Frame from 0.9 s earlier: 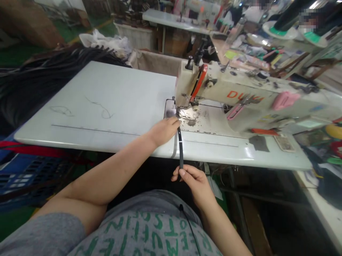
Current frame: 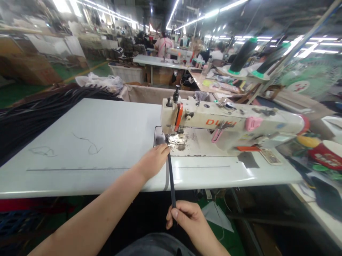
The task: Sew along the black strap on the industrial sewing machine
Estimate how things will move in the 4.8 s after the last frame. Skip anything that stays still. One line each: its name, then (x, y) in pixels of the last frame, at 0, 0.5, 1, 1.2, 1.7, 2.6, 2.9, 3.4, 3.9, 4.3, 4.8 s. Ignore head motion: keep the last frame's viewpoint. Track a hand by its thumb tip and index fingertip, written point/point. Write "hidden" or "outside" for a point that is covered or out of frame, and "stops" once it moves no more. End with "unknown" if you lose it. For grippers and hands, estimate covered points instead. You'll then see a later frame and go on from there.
black strap: (172, 182) (172, 177) (171, 175) (172, 175) (172, 176) (172, 177) (172, 177) (172, 174) (172, 175) stops
right hand: (170, 208)/(167, 221) (170, 208)/(166, 219) (169, 197)/(164, 203) (168, 200)/(164, 208) (171, 200)/(166, 212) (171, 202)/(166, 213) (171, 205)/(165, 215) (171, 197)/(165, 196) (170, 199)/(165, 210) stops

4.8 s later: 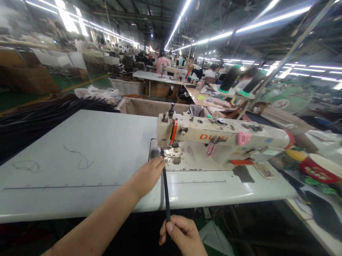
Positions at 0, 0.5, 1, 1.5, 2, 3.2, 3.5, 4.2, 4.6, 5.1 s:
black strap: (167, 194) (167, 194) (166, 190) (167, 192) (168, 194) (167, 194) (166, 189) (165, 185) (166, 190) (166, 194)
right hand: (165, 222)/(158, 236) (165, 224)/(159, 239) (163, 220)/(158, 219) (166, 220)/(161, 237) (166, 226)/(161, 244) (162, 229)/(165, 232) (161, 212)/(159, 209) (163, 193)/(152, 207) (163, 213)/(155, 237) (164, 229)/(155, 254)

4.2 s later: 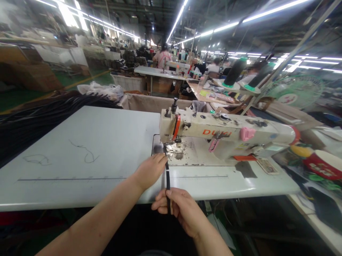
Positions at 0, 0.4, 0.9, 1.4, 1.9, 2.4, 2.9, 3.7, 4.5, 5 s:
black strap: (168, 179) (169, 184) (169, 188) (170, 190) (170, 185) stops
right hand: (166, 186)/(156, 199) (166, 204)/(159, 226) (167, 219)/(159, 241) (168, 227)/(162, 241) (169, 213)/(162, 220) (170, 213)/(163, 225) (171, 212)/(164, 225) (169, 216)/(162, 227) (168, 205)/(161, 213) (169, 213)/(164, 231)

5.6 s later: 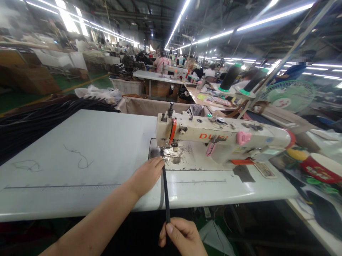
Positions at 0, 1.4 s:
right hand: (165, 222)/(158, 241) (165, 215)/(160, 223)

